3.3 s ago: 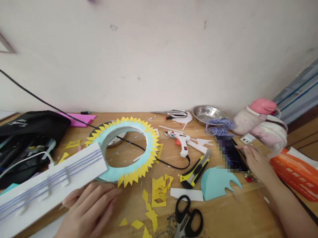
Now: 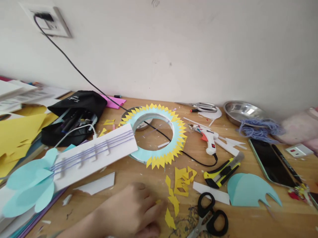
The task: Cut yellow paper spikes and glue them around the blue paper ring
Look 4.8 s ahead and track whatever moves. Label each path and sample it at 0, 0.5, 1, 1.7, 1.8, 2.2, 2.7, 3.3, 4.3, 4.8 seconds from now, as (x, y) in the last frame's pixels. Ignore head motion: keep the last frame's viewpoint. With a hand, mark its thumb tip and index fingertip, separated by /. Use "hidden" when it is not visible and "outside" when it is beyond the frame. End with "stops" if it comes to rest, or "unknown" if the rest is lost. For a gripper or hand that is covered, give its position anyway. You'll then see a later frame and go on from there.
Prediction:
white hot glue gun: (209, 137) (209, 137) (209, 137) (228, 117) (224, 120) (217, 130) (206, 144) (186, 164) (192, 152) (217, 134)
left hand: (162, 223)/(167, 209) (158, 206)/(165, 204) (155, 207)/(155, 211) (143, 203)/(144, 216) (129, 178)/(136, 183) (93, 140)/(96, 146) (77, 136)/(80, 142) (74, 140)/(78, 142) unknown

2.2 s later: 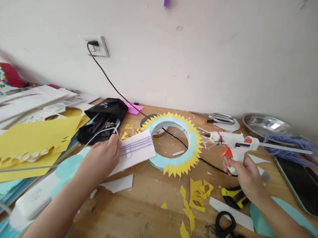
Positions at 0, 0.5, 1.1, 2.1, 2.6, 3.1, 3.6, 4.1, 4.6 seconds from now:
white hot glue gun: (237, 144) (224, 158) (202, 176) (208, 165) (234, 148) (231, 148) (232, 147) (245, 143) (237, 146)
blue spiked paper ring with white guitar neck: (143, 146) (143, 142) (146, 145) (140, 145) (137, 145) stops
yellow paper diamond spike: hidden hidden hidden hidden hidden (150, 163) (147, 166) (161, 174) (155, 165)
left hand: (118, 143)/(120, 148) (109, 138)/(110, 143) (108, 141)/(109, 143) unknown
right hand: (225, 157)/(229, 163) (209, 166)/(212, 171) (203, 178)/(203, 176) (201, 172)/(202, 170) (228, 151)/(228, 161) (225, 150)/(225, 161) (226, 149)/(229, 164) (234, 152)/(234, 162) (227, 153)/(228, 164)

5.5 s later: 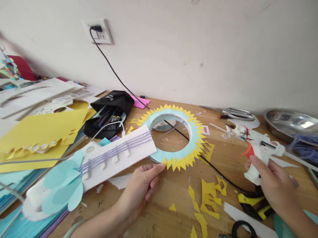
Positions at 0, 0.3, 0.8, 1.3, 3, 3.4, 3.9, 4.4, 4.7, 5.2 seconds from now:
white hot glue gun: (261, 148) (261, 148) (261, 148) (261, 149) (251, 188) (243, 179) (240, 177) (276, 159) (278, 152) (275, 152)
blue spiked paper ring with white guitar neck: (143, 142) (143, 142) (143, 142) (143, 142) (166, 129) (168, 129) (165, 128) (152, 133) (146, 136) (147, 137)
yellow paper diamond spike: (164, 163) (164, 163) (165, 162) (166, 162) (171, 152) stops
left hand: (167, 163)/(152, 184) (167, 163)/(155, 180) (167, 162)/(160, 176) (168, 161)/(157, 181) (145, 158)/(128, 152) (144, 161)/(128, 154) (142, 157)/(126, 153) unknown
right hand: (247, 156)/(247, 167) (247, 156)/(247, 167) (246, 157)/(246, 167) (246, 157)/(247, 168) (237, 184)/(230, 196) (228, 179)/(229, 191) (227, 180)/(223, 189) (245, 161)/(247, 175) (253, 154)/(257, 164) (250, 154)/(255, 164)

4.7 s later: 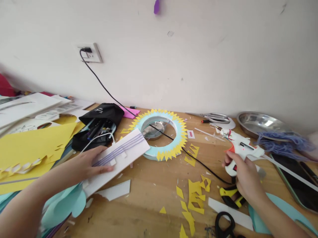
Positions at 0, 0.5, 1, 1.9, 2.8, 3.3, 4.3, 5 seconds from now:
yellow paper diamond spike: (179, 192) (179, 192) hidden hidden (157, 177) (147, 163) (151, 162) (155, 156)
left hand: (109, 161)/(107, 153) (161, 210)/(160, 215) (173, 202)/(177, 200) (152, 175)/(156, 176) (150, 177)/(155, 182) (144, 163)/(146, 169) (146, 165)/(151, 165) (148, 157)/(152, 157)

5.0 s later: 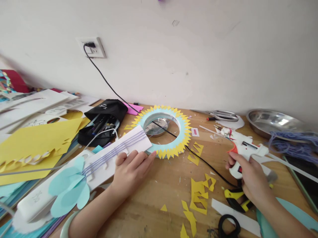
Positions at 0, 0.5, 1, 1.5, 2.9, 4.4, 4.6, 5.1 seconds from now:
yellow paper diamond spike: hidden hidden hidden hidden (187, 215) (185, 237) (185, 232) (186, 220)
left hand: (149, 154)/(154, 154) (147, 157)/(155, 156) (146, 157)/(155, 155) (146, 158)/(156, 155) (186, 217)/(184, 215) (191, 237)/(192, 231) (191, 237)/outside (185, 224)/(191, 220)

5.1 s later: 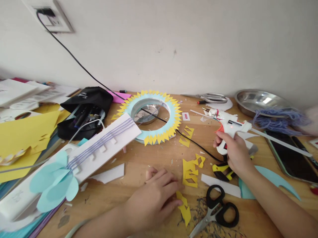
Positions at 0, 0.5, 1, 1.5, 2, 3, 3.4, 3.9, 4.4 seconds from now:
white hot glue gun: (232, 126) (231, 126) (231, 126) (231, 126) (202, 153) (198, 158) (198, 155) (196, 158) (237, 131)
blue spiked paper ring with white guitar neck: (126, 130) (126, 130) (126, 130) (126, 130) (127, 130) (144, 126) (145, 126) (142, 128) (132, 139)
yellow paper diamond spike: (179, 195) (179, 193) (177, 196) (135, 164) (97, 135) (111, 138) (112, 140) (112, 136) (102, 137)
left hand: (177, 198)/(183, 194) (174, 193)/(179, 195) (174, 186)/(176, 194) (157, 170)/(165, 175) (100, 135)/(100, 142) (116, 137)/(117, 146) (117, 139)/(118, 148) (115, 135)/(114, 146) (103, 137)/(105, 142)
right hand: (214, 131)/(220, 137) (214, 131)/(220, 137) (214, 132)/(221, 137) (215, 132)/(216, 137) (197, 158)/(197, 165) (195, 162)/(191, 158) (196, 163)/(195, 163) (193, 164)/(189, 162) (217, 136)/(214, 139)

